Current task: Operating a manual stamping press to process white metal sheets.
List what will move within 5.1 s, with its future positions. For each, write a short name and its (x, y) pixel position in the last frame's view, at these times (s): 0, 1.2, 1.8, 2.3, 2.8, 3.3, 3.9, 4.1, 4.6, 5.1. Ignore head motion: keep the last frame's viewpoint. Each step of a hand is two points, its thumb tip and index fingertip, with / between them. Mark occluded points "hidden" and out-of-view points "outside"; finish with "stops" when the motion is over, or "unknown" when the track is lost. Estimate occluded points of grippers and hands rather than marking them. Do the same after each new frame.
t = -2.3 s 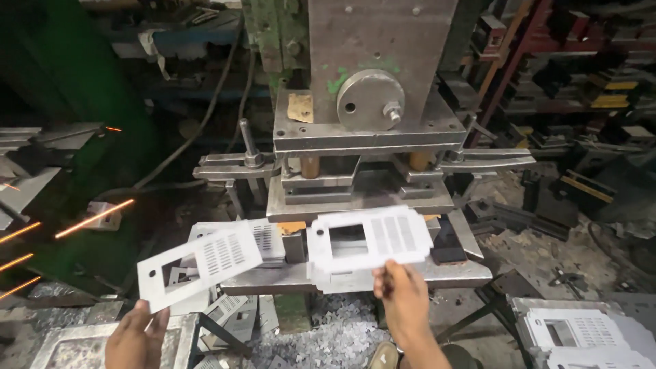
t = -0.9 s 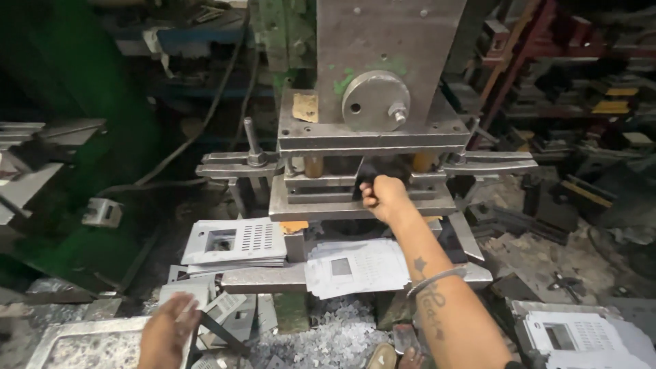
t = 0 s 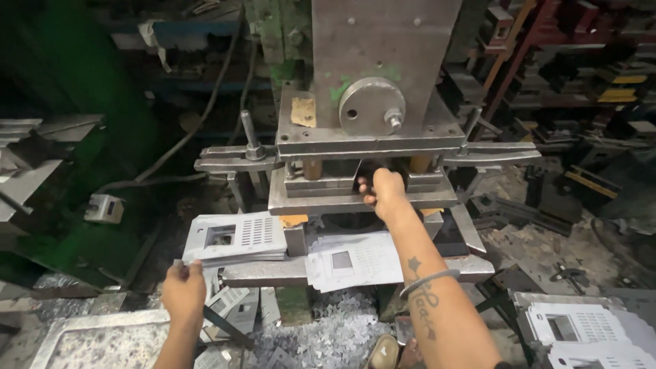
white slotted metal sheet: (379, 169) (360, 258) (360, 258) (360, 258) (360, 258) (360, 258) hidden hidden hidden hidden
white slotted metal sheet: (236, 235) (258, 231) (383, 159) (383, 165) (384, 165) (380, 165) (364, 251) (360, 260) stops
white slotted metal sheet: hidden hidden (236, 242) (236, 242) (234, 247) (219, 262) (246, 252) (327, 235) (384, 162) (383, 162)
left hand: (197, 262)/(186, 265) (204, 271)/(212, 266) (311, 256)/(320, 249) (168, 307)/(175, 305) (181, 282)/(183, 279) (170, 299)/(178, 298) (189, 294)/(201, 289) (261, 258)/(272, 255) (304, 230)/(314, 226) (177, 274)/(183, 269)
right hand: (376, 177)/(367, 172) (363, 286)/(354, 288) (377, 172)/(369, 170) (374, 180)/(367, 176) (375, 178)/(368, 176) (377, 173)/(368, 168) (386, 270)/(379, 279) (379, 276)/(370, 279) (376, 174)/(366, 178) (376, 179)/(371, 176)

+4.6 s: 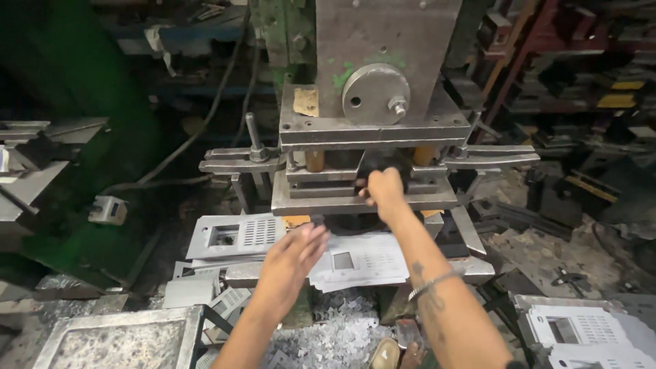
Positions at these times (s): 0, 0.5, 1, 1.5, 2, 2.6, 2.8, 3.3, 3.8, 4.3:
white slotted metal sheet: (381, 164) (380, 165) (380, 167) (378, 169) (368, 223) (357, 259) stops
white slotted metal sheet: (238, 236) (238, 236) (231, 232) (216, 250) (183, 265) (357, 201) (378, 172) (381, 165) (383, 165) (381, 170)
white slotted metal sheet: hidden hidden hidden hidden (232, 239) (232, 239) (232, 239) (232, 239) (234, 240) (210, 267)
left hand: (301, 231)/(311, 227) (176, 275)/(181, 271) (191, 248)/(183, 251) (173, 288)/(177, 291) (137, 302)/(147, 300) (298, 219)/(311, 218) (309, 216)/(324, 215) (190, 310)/(199, 309) (198, 277)/(206, 280) (167, 312)/(171, 312)
right hand: (373, 176)/(364, 180) (373, 182)/(368, 178) (373, 179)/(366, 180) (374, 178)/(363, 174) (391, 244)/(385, 248) (373, 236)/(361, 231) (370, 187)/(361, 190) (374, 180)/(367, 176) stops

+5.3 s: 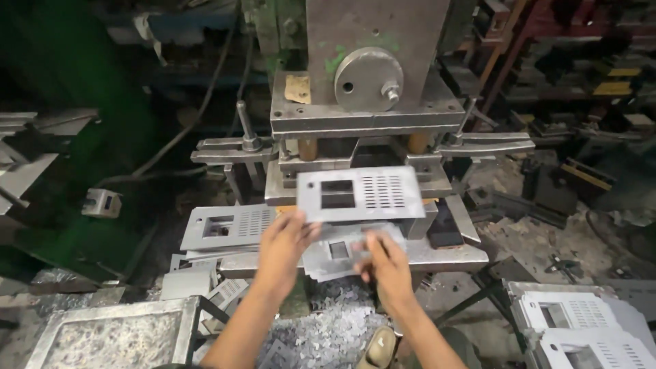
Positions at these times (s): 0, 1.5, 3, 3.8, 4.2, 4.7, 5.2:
white slotted metal sheet: (359, 194) (374, 156) (373, 158) (355, 252) stops
white slotted metal sheet: (232, 225) (232, 225) (221, 257) (354, 201) (379, 158) stops
left hand: (295, 217)/(304, 218) (208, 314)/(216, 314) (177, 297)/(186, 295) (299, 217)/(311, 218) (288, 247)/(299, 243) (176, 294)/(183, 292) (212, 252)/(182, 250)
right hand: (374, 239)/(366, 242) (371, 171)/(361, 168) (371, 173)/(367, 174) (367, 236)/(357, 231) (367, 170)/(361, 176) (369, 173)/(365, 168) (369, 173)/(363, 170)

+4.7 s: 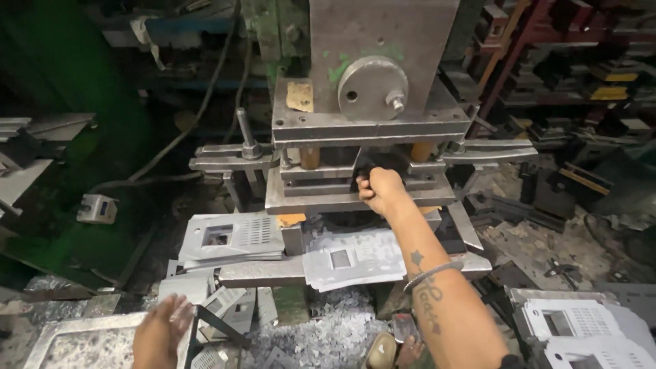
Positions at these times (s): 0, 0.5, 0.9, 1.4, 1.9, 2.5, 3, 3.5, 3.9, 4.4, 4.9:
white slotted metal sheet: (378, 163) (378, 165) (378, 170) (371, 231) (354, 258) (354, 258) (354, 258) (354, 258) (354, 258) hidden hidden
white slotted metal sheet: (232, 235) (232, 235) (225, 257) (190, 278) (358, 205) (375, 165) (377, 164) (376, 165) (374, 168) (366, 247) (359, 263)
white slotted metal sheet: hidden hidden (229, 234) (229, 234) (229, 234) (229, 234) (229, 234) (228, 249) (223, 257) (240, 256) (371, 184)
left hand: (173, 302)/(181, 300) (210, 259)/(180, 256) (182, 289)/(177, 291) (143, 321)/(153, 316) (302, 227)/(312, 227) (235, 298)/(241, 293) (201, 250)/(178, 249) (187, 283)/(183, 281) (180, 295)/(182, 293) (180, 300)/(191, 295) (309, 214)/(318, 209)
right hand: (369, 178)/(365, 173) (369, 179)/(363, 175) (371, 179)/(364, 171) (391, 253)/(384, 255) (376, 240)/(363, 238) (371, 176)/(364, 175) (369, 172)/(361, 176) (372, 178)/(363, 175) (371, 176)/(366, 172) (388, 271)/(378, 278) (378, 205)/(367, 210)

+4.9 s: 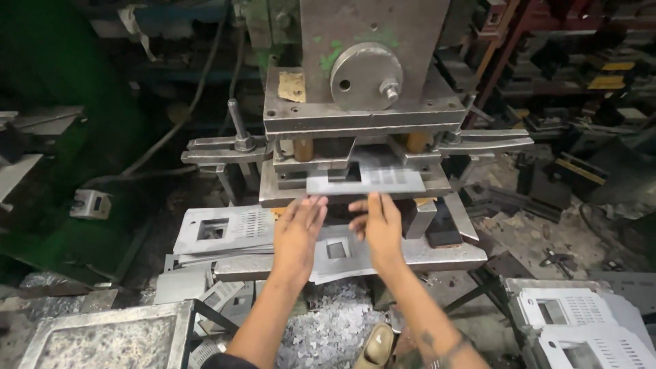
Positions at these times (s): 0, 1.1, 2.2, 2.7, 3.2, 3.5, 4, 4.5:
white slotted metal sheet: (365, 174) (375, 155) (373, 222) (358, 249) stops
white slotted metal sheet: (227, 228) (227, 228) (194, 265) (351, 202) (379, 153) (379, 153) (377, 154) (376, 159)
white slotted metal sheet: hidden hidden (234, 227) (234, 227) (234, 227) (234, 227) (234, 227) (227, 249)
left hand: (303, 206)/(312, 201) (196, 245)/(170, 247) (143, 309)/(154, 303) (289, 222)/(299, 220) (277, 258)/(286, 253) (197, 307)/(206, 302) (197, 245)/(170, 241) (187, 282)/(176, 283)
right hand: (373, 196)/(362, 201) (368, 168)/(361, 169) (399, 243)/(391, 249) (379, 249)/(364, 247) (367, 165)/(362, 175) (375, 168)/(368, 164) (366, 164)/(360, 168) (371, 168)/(361, 164)

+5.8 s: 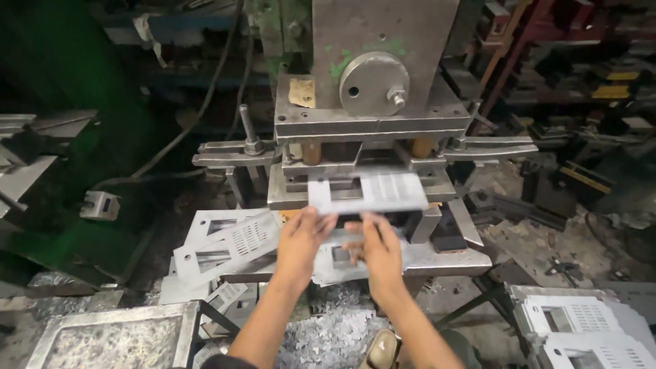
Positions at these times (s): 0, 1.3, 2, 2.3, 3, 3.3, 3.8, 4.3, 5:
white slotted metal sheet: (367, 192) (383, 163) (377, 213) (364, 251) (364, 251) (364, 251) (364, 251) (364, 251) hidden
white slotted metal sheet: (229, 248) (231, 249) (216, 272) (291, 253) (381, 154) (384, 157) (381, 160) (379, 163) (372, 237)
white slotted metal sheet: (226, 220) (226, 220) (226, 220) (226, 220) (226, 220) (226, 220) (226, 220) (232, 245) (207, 263)
left hand: (307, 212)/(319, 212) (175, 285)/(193, 284) (161, 318)/(171, 312) (224, 282)/(239, 279) (279, 259)/(285, 258) (168, 303)/(179, 298) (209, 236)/(185, 236) (188, 277)/(176, 278) (162, 306)/(175, 302)
right hand: (369, 223)/(360, 219) (376, 173)/(366, 173) (401, 237)/(395, 243) (389, 279)/(381, 288) (370, 168)/(363, 176) (380, 171)/(373, 167) (373, 171)/(366, 171) (373, 172)/(362, 170) (395, 259)/(388, 266)

